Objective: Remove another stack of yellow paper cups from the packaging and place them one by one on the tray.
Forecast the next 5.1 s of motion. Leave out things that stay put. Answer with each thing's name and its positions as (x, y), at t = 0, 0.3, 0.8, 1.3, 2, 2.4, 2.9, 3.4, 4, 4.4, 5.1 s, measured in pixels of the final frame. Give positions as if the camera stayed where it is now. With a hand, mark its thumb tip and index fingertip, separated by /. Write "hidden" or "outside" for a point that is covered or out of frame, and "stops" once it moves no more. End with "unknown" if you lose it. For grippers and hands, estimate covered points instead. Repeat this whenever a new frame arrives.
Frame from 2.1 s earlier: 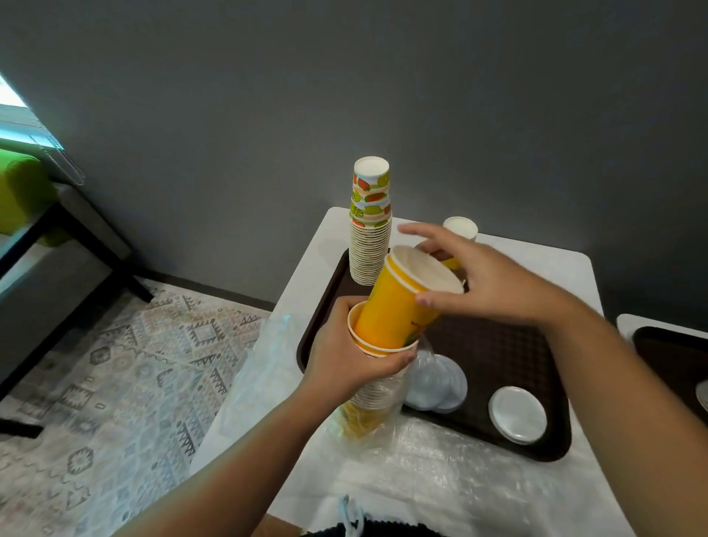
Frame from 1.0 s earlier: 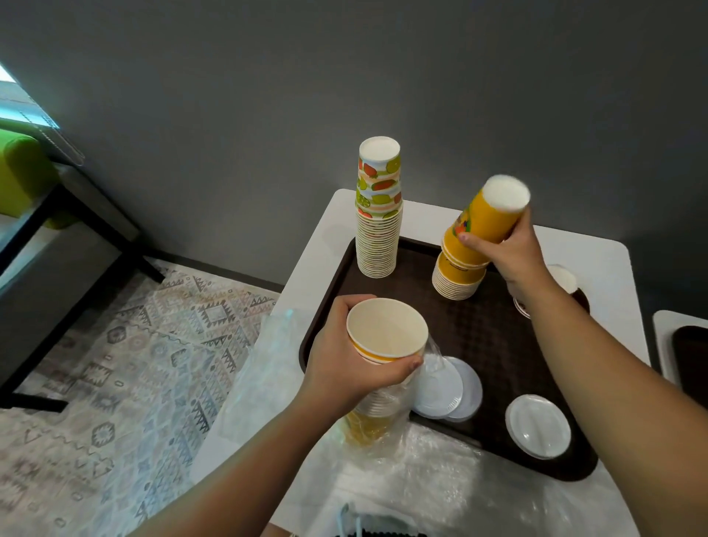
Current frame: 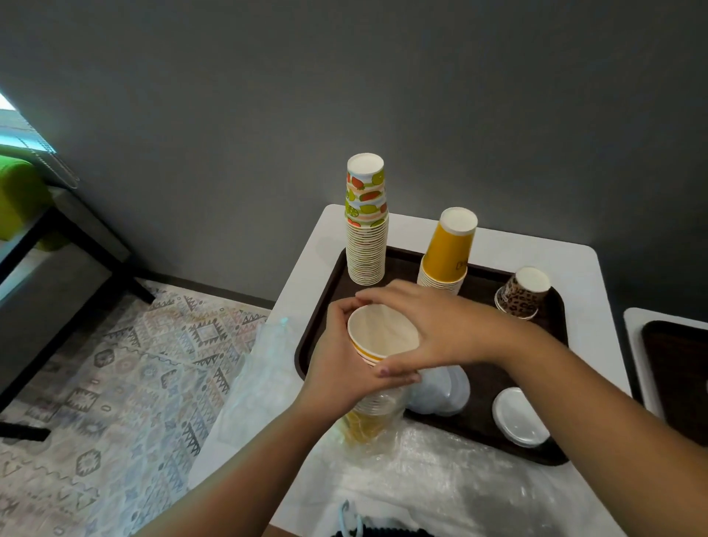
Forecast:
stack of yellow cups in plastic sleeve: (374, 392) (373, 396) (375, 399) (374, 386) (374, 380) (373, 381) (370, 384) (366, 402) (373, 404) (369, 404) (372, 413)
yellow paper cup: (383, 334) (383, 336) (410, 314) (432, 277) (455, 224) (448, 238) (444, 246) stops
yellow paper cup: hidden hidden hidden (381, 333) (380, 329) (381, 329) (375, 335) (369, 346) (377, 362) (367, 358) (374, 355)
left hand: (420, 381)/(366, 302) (416, 380)/(375, 314) (420, 376)/(378, 313) (410, 366)/(370, 310) (405, 367)/(368, 310) (409, 366)/(368, 309) (410, 369)/(370, 311) (403, 421)/(360, 343) (402, 448)/(355, 351) (399, 398)/(362, 330) (408, 400)/(370, 323)
right hand: (370, 368)/(347, 292) (373, 358)/(350, 290) (435, 315)/(414, 259) (438, 335)/(420, 271) (436, 231)/(474, 190) (437, 236)/(457, 196) (378, 395)/(373, 300) (346, 433)/(396, 323) (349, 435)/(376, 357) (397, 412)/(375, 350) (360, 383)/(346, 299)

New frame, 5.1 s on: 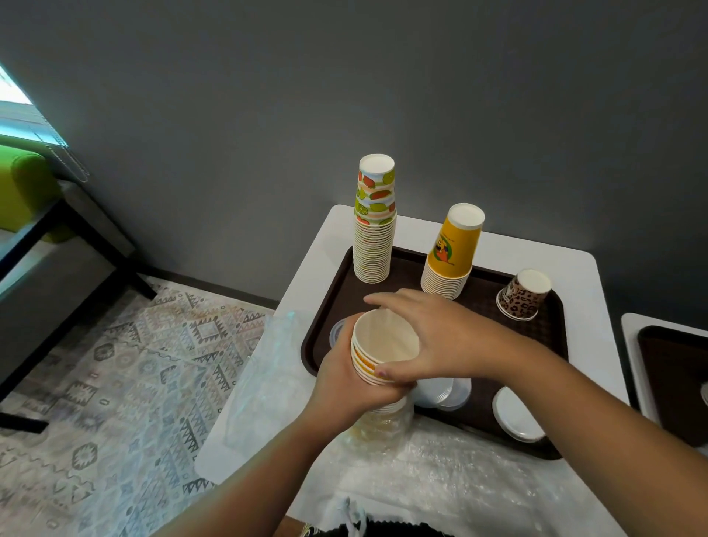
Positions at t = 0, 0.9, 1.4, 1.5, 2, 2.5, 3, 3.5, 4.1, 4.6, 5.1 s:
stack of yellow cups in plastic sleeve: (379, 399) (379, 380) (380, 378) (381, 378) (380, 379) (379, 389) (379, 394) (377, 385) (379, 376) (380, 378) (381, 388)
yellow paper cup: (385, 340) (415, 260) (465, 193) (466, 214) (458, 228) (458, 228) (458, 228) (458, 228) (458, 228) hidden hidden
yellow paper cup: hidden (384, 326) (387, 323) (388, 323) (386, 323) (385, 331) (405, 312) (419, 301) (464, 194) (462, 231) (462, 231)
left hand: (415, 386)/(378, 314) (411, 367)/(377, 309) (412, 369)/(376, 310) (409, 368)/(376, 309) (413, 366)/(374, 312) (412, 374)/(372, 316) (420, 374)/(379, 318) (411, 366)/(370, 314) (411, 360)/(370, 310) (417, 369)/(371, 312) (422, 379)/(379, 317)
right hand: (370, 368)/(357, 290) (434, 312)/(413, 258) (442, 233)/(473, 201) (441, 245)/(474, 212) (439, 243)/(484, 201) (370, 364)/(354, 297) (403, 319)/(377, 261) (436, 351)/(411, 292) (441, 224)/(476, 196) (437, 279)/(478, 264) (374, 371)/(367, 310)

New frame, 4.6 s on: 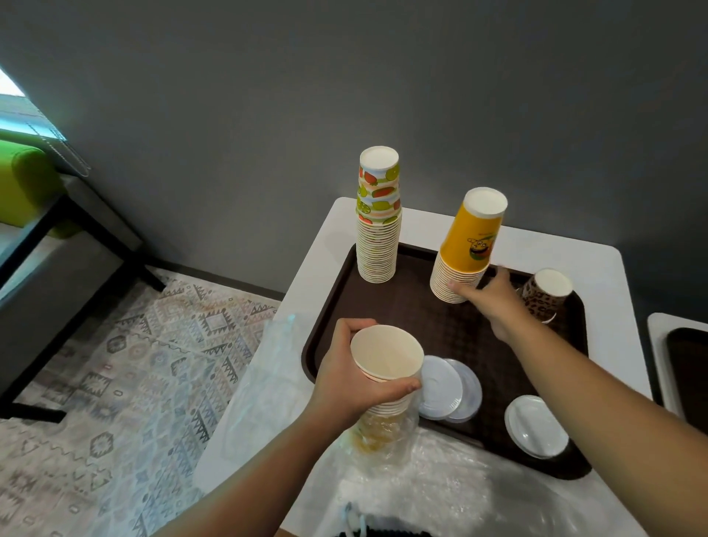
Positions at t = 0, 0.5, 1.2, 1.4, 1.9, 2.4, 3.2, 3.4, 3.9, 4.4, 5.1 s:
stack of yellow cups in plastic sleeve: (383, 399) (384, 411) (384, 417) (380, 418) (381, 409) (382, 400) (383, 401) (383, 404) (381, 416) (384, 408) (382, 400)
yellow paper cup: (387, 352) (391, 367) (394, 374) (394, 363) (432, 334) (508, 151) (477, 235) stops
yellow paper cup: hidden hidden hidden hidden (385, 405) (380, 362) (383, 367) (385, 382) (386, 394) (424, 352) (499, 172)
right hand: (446, 281)/(493, 263) (375, 392)/(370, 321) (385, 374)/(368, 300) (383, 359)/(366, 289) (459, 366)/(427, 299) (468, 186)/(512, 146) (463, 222)/(502, 162) (404, 307)/(398, 254) (384, 363)/(368, 298) (446, 372)/(416, 310) (465, 202)/(507, 168)

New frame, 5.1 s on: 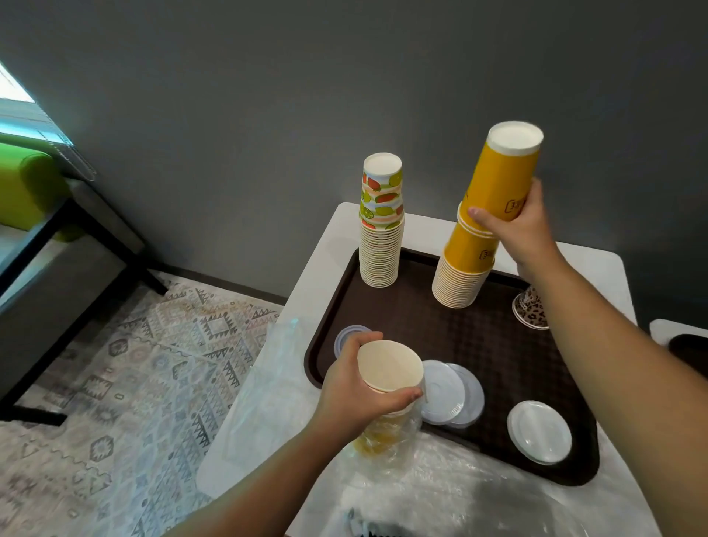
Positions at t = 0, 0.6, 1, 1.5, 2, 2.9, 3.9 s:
stack of yellow cups in plastic sleeve: (384, 404) (384, 408) (386, 412) (382, 422) (383, 412) (386, 404) (387, 424)
yellow paper cup: (500, 179) (483, 228) (484, 245) (484, 245) (484, 245) (484, 245) hidden
yellow paper cup: (391, 367) (391, 369) (392, 374) (387, 370) (428, 346) (489, 193) (488, 226)
left hand: (419, 395)/(381, 334) (419, 397)/(380, 335) (428, 407)/(378, 332) (425, 408)/(388, 343) (416, 397)/(382, 347) (414, 396)/(381, 342) (427, 430)/(390, 356)
right hand: (466, 209)/(508, 176) (457, 244)/(504, 204) (395, 325)/(415, 284) (370, 392)/(367, 324) (455, 373)/(427, 316) (458, 213)/(501, 171) (375, 420)/(361, 349)

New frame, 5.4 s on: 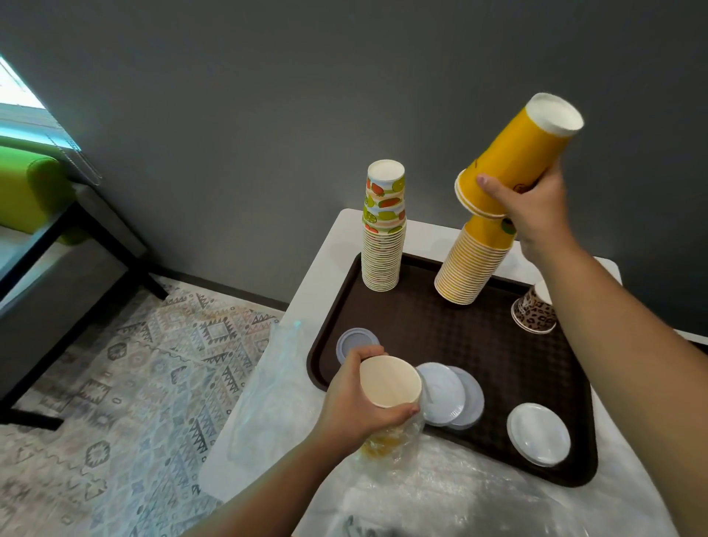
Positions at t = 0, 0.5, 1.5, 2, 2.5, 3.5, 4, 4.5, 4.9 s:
stack of yellow cups in plastic sleeve: (386, 410) (386, 408) (386, 404) (384, 400) (382, 397) (386, 402) (385, 404) (393, 426) (395, 415)
tall stack of yellow paper cups: (473, 259) (473, 259) (473, 259) (503, 199) (505, 195) (601, 247) (544, 302) (537, 317) (567, 321)
yellow paper cup: (490, 230) (490, 230) (490, 230) (547, 211) (552, 212) (573, 305) (511, 344) (502, 360) (522, 365)
yellow paper cup: (517, 157) (499, 222) (454, 278) stops
left hand: (415, 408)/(382, 349) (420, 410)/(386, 352) (420, 403)/(397, 348) unknown
right hand: (472, 172)/(519, 146) (471, 222)/(510, 211) (490, 255)/(494, 223) (487, 256)/(492, 210) (489, 258)/(495, 214) (487, 307)/(538, 250) (466, 330)/(513, 284) (468, 339)/(522, 284) (485, 309)/(558, 254)

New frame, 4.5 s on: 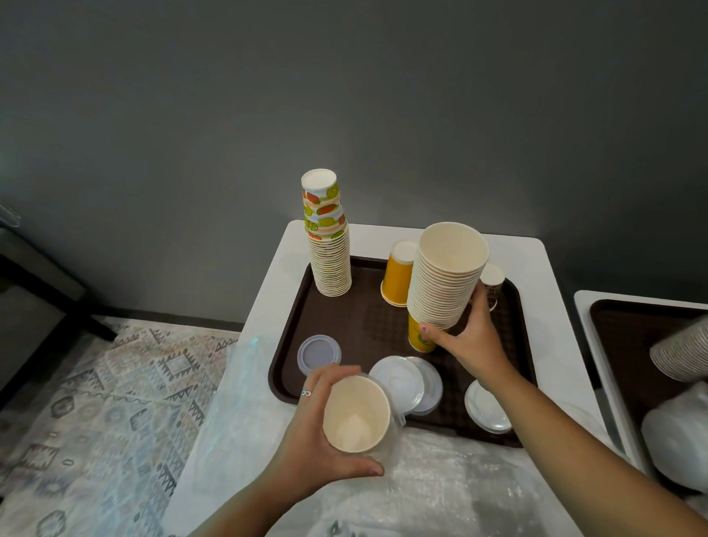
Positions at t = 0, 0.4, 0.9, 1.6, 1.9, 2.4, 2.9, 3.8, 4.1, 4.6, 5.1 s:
stack of yellow cups in plastic sleeve: (357, 423) (356, 411) (364, 368) stops
tall stack of yellow paper cups: (440, 292) (440, 291) (436, 278) (466, 279) (484, 279) (492, 196) (403, 174) (396, 236) (396, 241) (415, 244) (413, 248)
yellow paper cup: (421, 337) (424, 336) (421, 331) (429, 320) (440, 317) (420, 213) (388, 152) (400, 210) (399, 214) (420, 213) (418, 217)
left hand: (389, 474)/(362, 371) (360, 411)/(351, 346) (410, 322)/(403, 287) (427, 345)/(425, 300) (439, 346)/(439, 301) (402, 235)/(364, 187) (412, 151)/(381, 82) (417, 212)/(405, 169) (416, 217)/(397, 173) (438, 221)/(413, 171) (392, 357)/(331, 300)
right hand: (417, 327)/(457, 270) (426, 297)/(481, 238) (429, 288)/(469, 234) (455, 281)/(517, 243) (479, 275)/(544, 251) (586, 184)/(560, 203) (439, 211)/(389, 216) (402, 271)/(389, 281) (402, 279)/(397, 281) (413, 291)/(418, 283) (377, 330)/(374, 331)

